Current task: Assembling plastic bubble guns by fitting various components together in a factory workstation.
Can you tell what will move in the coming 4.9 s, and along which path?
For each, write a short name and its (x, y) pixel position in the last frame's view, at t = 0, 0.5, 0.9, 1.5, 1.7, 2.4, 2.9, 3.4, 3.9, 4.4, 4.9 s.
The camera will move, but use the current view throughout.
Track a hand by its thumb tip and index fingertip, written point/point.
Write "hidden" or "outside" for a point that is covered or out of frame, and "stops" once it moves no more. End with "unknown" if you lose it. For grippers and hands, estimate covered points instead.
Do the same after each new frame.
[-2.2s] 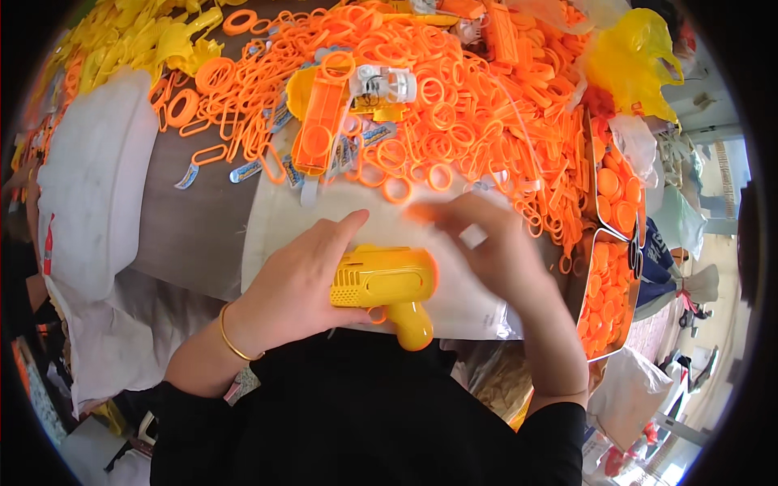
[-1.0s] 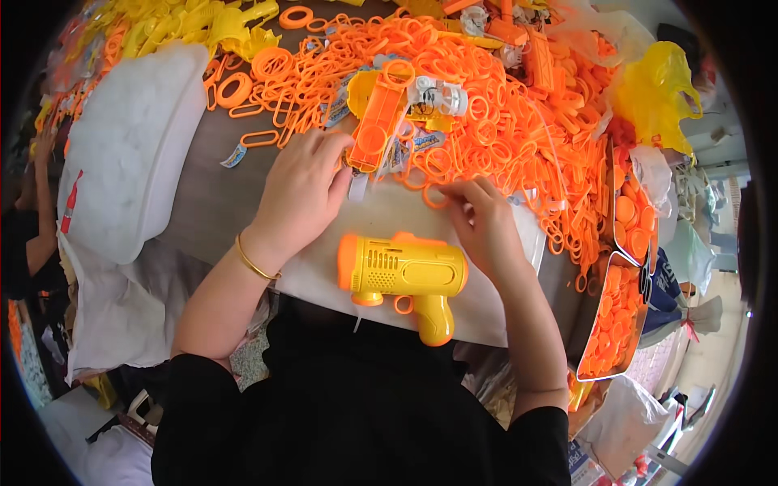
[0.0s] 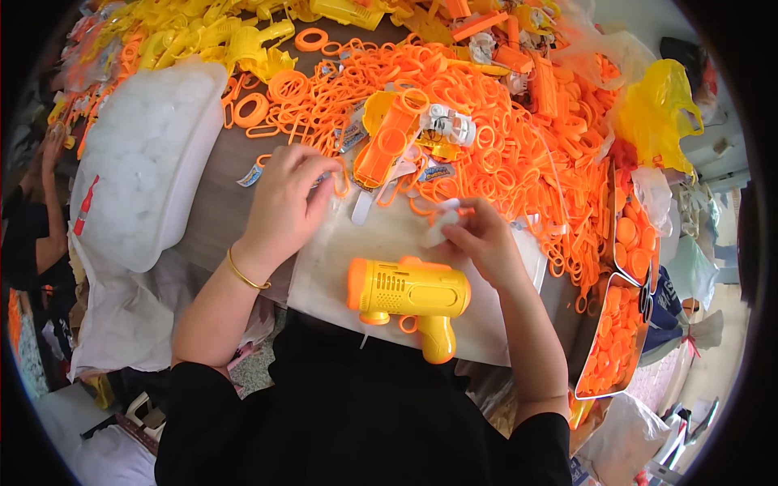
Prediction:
orange oval frame: (339, 181) (336, 176) (343, 181) (352, 211) (355, 220) (361, 239) (353, 234) stops
blue label with white back: (442, 221) (473, 254) (429, 227) (367, 207) (363, 211) (354, 238) stops
orange oval frame: hidden hidden hidden hidden hidden hidden hidden (355, 227) (384, 226) (419, 304) (465, 311)
blue label with white back: (449, 208) (434, 204) (419, 201) (391, 196) (393, 188) (413, 199) (451, 225) (367, 215) (386, 230) (419, 304) (469, 311)
left hand: (331, 186)/(337, 169) (321, 143)/(327, 135) (339, 185)/(341, 177) (353, 190)/(364, 184) (347, 197)/(367, 192) (356, 237)/(363, 220) (308, 172)/(300, 167) (352, 220)/(357, 214) (381, 237)/(388, 218) (387, 304)/(390, 310) (427, 340)/(433, 278)
right hand: (446, 222)/(447, 217) (470, 251)/(477, 246) (447, 227)/(446, 222) (387, 202)/(382, 190) (382, 193)/(384, 182) (430, 203)/(428, 193) (448, 234)/(444, 223) (378, 203)/(381, 192) (392, 225)/(401, 208) (439, 314)/(447, 297) (468, 311)/(471, 309)

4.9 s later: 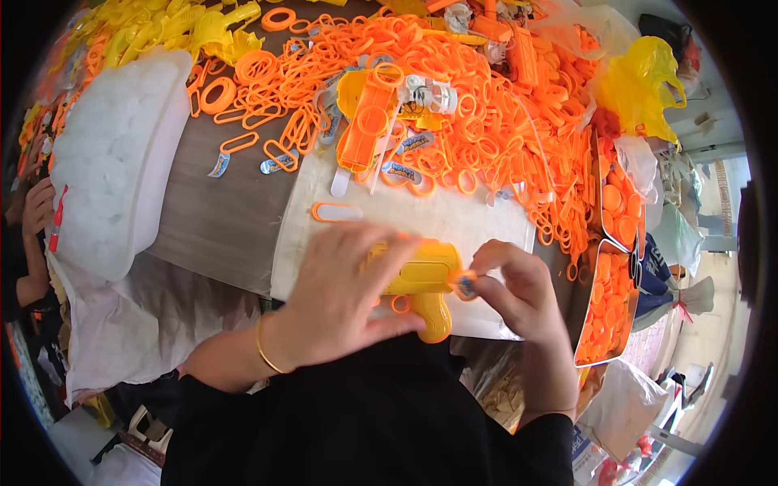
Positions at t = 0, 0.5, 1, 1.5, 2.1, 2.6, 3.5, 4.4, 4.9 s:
yellow bubble gun with orange nozzle: (407, 269) (412, 267) (441, 270) (432, 260) (450, 260) (448, 266) hidden hidden hidden
orange oval frame: (334, 213) (334, 213) (335, 213) (354, 238) (449, 259) (443, 271) hidden hidden hidden
blue label with white back: (339, 213) (339, 213) (342, 213) (357, 243) (449, 258) (443, 271) hidden hidden hidden
orange oval frame: (462, 286) (429, 276) hidden hidden hidden hidden hidden hidden hidden
blue label with white back: (466, 286) (431, 276) hidden hidden hidden hidden hidden hidden hidden
brown paper sack of bubble guns: (501, 395) (501, 395) (501, 395) (501, 395) (501, 395) (501, 395) (501, 395) (529, 387) (546, 402)
left hand: (424, 320)/(426, 253) (416, 287)/(414, 226) (323, 227)/(338, 202) (333, 245)/(339, 238) (433, 286)/(450, 229) (433, 270)/(435, 233) (424, 291)/(450, 261) (510, 356)/(498, 346) (508, 366)/(505, 360)
right hand: (465, 286)/(467, 284) (439, 279)/(432, 240) (431, 297)/(417, 227) (376, 239)/(376, 229) (474, 256)/(480, 255) (456, 274)/(460, 234) (591, 372)/(600, 362) (532, 423)/(525, 426) (583, 447)/(593, 450)

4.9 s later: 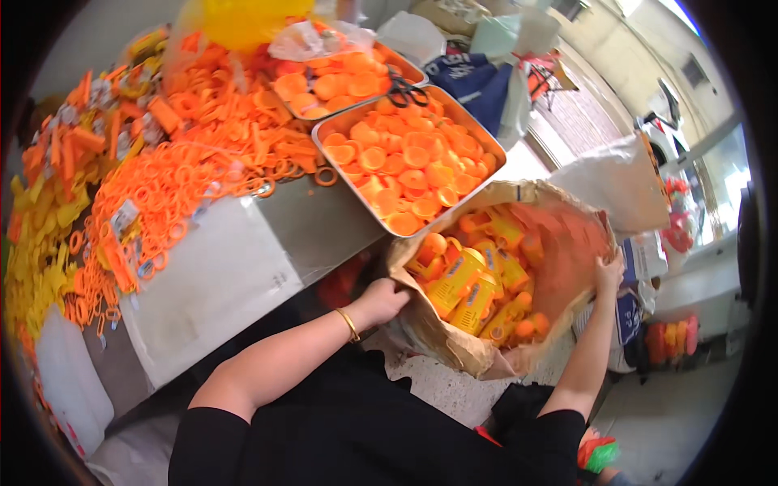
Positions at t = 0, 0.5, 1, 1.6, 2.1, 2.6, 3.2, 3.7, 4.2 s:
brown paper sack of bubble guns: (498, 279) (424, 273) stops
bubble gun half with motor mechanism: (119, 241) (119, 241) (119, 241) (119, 241) (119, 241) (131, 251) (170, 307) (183, 302) (166, 302)
left hand: (411, 293)/(413, 288) (221, 377)/(216, 364) (125, 290)/(94, 288) (80, 251)/(68, 250) (83, 246)/(73, 235) (121, 247)/(114, 239) (174, 313)/(157, 285) (191, 311)/(172, 280) (133, 430)/(133, 421)
right hand: (612, 262)/(625, 253) (512, 190)/(512, 180) (153, 317)/(129, 305) (146, 308)/(135, 304) (151, 230)/(122, 212) (173, 287)/(158, 288) (194, 322)/(185, 324) (227, 331)/(207, 339) (204, 313)/(190, 321)

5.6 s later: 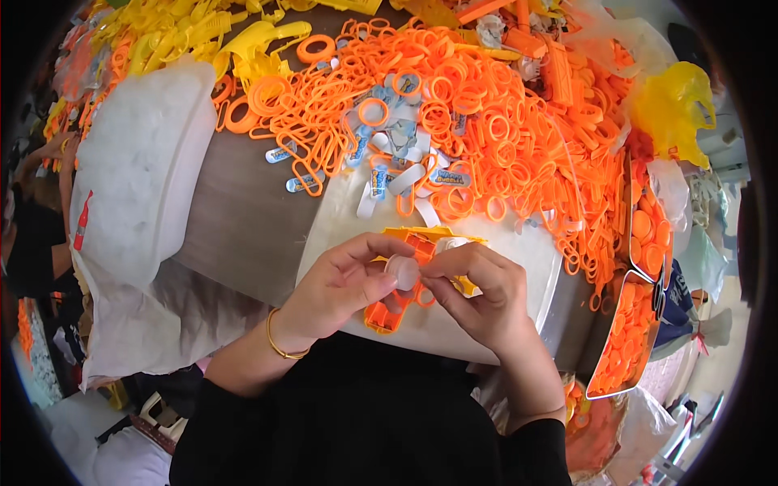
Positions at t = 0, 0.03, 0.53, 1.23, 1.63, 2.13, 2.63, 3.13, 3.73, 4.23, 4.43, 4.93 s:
bubble gun half with motor mechanism: (419, 261) (419, 261) (419, 261) (419, 261) (419, 261) (419, 261) (429, 262) (432, 262) (435, 267) (430, 259) stops
translucent round plastic cap: (402, 271) (400, 271) (344, 312) (363, 315) (443, 318) (454, 306) (461, 298) (458, 300) (461, 303) (458, 291) stops
left hand: (389, 272)/(407, 250) (390, 276)/(407, 253) (388, 312)/(398, 278) (404, 296)/(416, 286) (451, 301)/(455, 289) (430, 363)/(446, 360) (446, 289)/(466, 250) (439, 290)/(466, 250) (443, 290)/(466, 250) (419, 305)/(447, 271) (419, 307)/(444, 275) (420, 303)/(436, 276)
right hand: (427, 280)/(427, 270) (427, 282)/(428, 272) (417, 306)/(412, 300) (412, 304)/(422, 271) (437, 316)/(460, 280) (480, 284)/(487, 280) (469, 299)/(468, 298) (467, 299)/(470, 299) (474, 296)/(481, 288) (464, 305)/(463, 310) (484, 265)/(482, 248) (476, 284)/(471, 264)

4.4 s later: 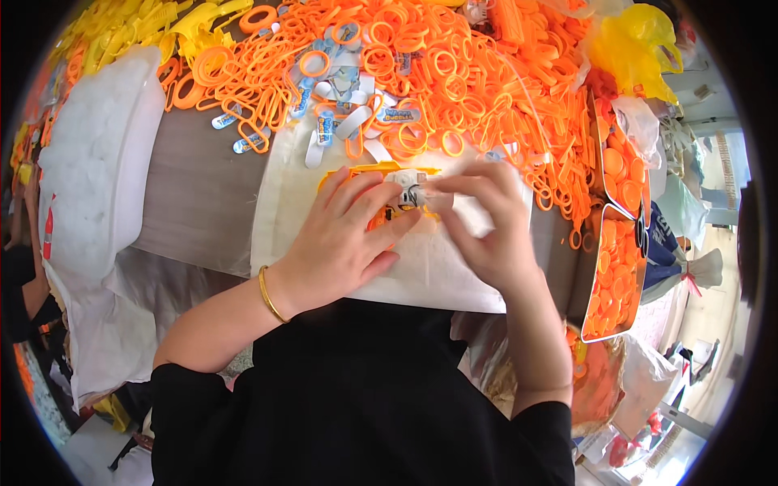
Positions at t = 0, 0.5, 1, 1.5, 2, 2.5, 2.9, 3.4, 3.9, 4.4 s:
bubble gun half with motor mechanism: (389, 197) (390, 199) (388, 191) (373, 209) (373, 209) (373, 209) (388, 229) (353, 261) stops
yellow gun shell half: hidden hidden hidden outside outside outside (440, 184) (412, 211) (406, 205) (420, 201)
yellow gun shell half: (201, 23) (201, 23) (201, 23) (201, 23) (218, 18) outside outside stops
left hand: (387, 257)/(408, 217) (388, 252)/(400, 220) (381, 234)/(400, 207) (335, 49)/(328, 17) (226, 31)/(209, 11) outside (419, 219)/(441, 136) (391, 259)/(390, 170) (388, 241)/(388, 170) (393, 236)/(393, 164)
right hand: (449, 201)/(444, 181) (444, 223)/(435, 200) (439, 237)/(436, 243) (452, 99)/(450, 102) (370, 98)/(367, 88) outside (462, 204)/(444, 172) (453, 258)/(443, 194) (445, 237)/(437, 184) (454, 239)/(449, 182)

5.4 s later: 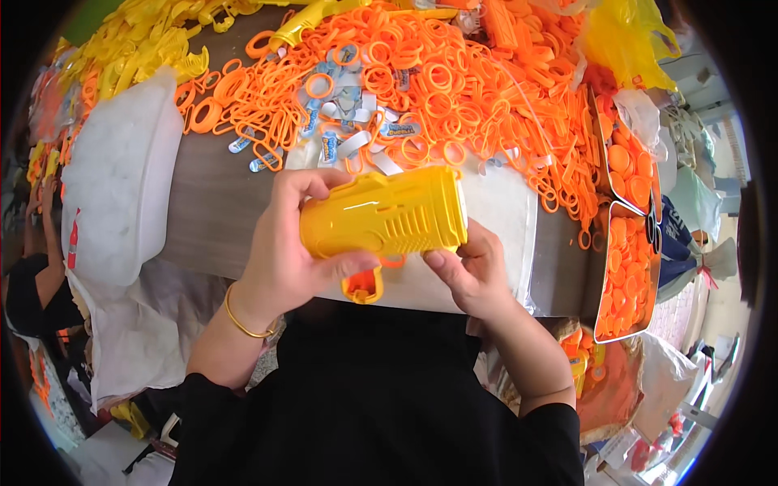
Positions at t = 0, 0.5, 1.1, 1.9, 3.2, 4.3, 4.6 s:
bubble gun half with motor mechanism: (379, 233) (408, 193) (345, 247) (438, 290) (409, 316) (395, 300) (407, 280)
yellow gun shell half: (383, 213) (413, 159) (328, 271) (429, 272) (420, 302) (414, 280) (436, 260)
left hand: (375, 263)/(330, 174) (384, 290)/(401, 246) (338, 305)/(346, 207) (409, 331)/(383, 272) (380, 328)/(355, 286) (375, 311)/(384, 243) (398, 304)/(406, 216)
right hand: (421, 254)/(414, 230) (470, 187)/(456, 197) (416, 344)/(414, 281) (463, 326)/(487, 237) (446, 374)/(452, 275) (464, 312)/(470, 265) (477, 275)/(477, 234)

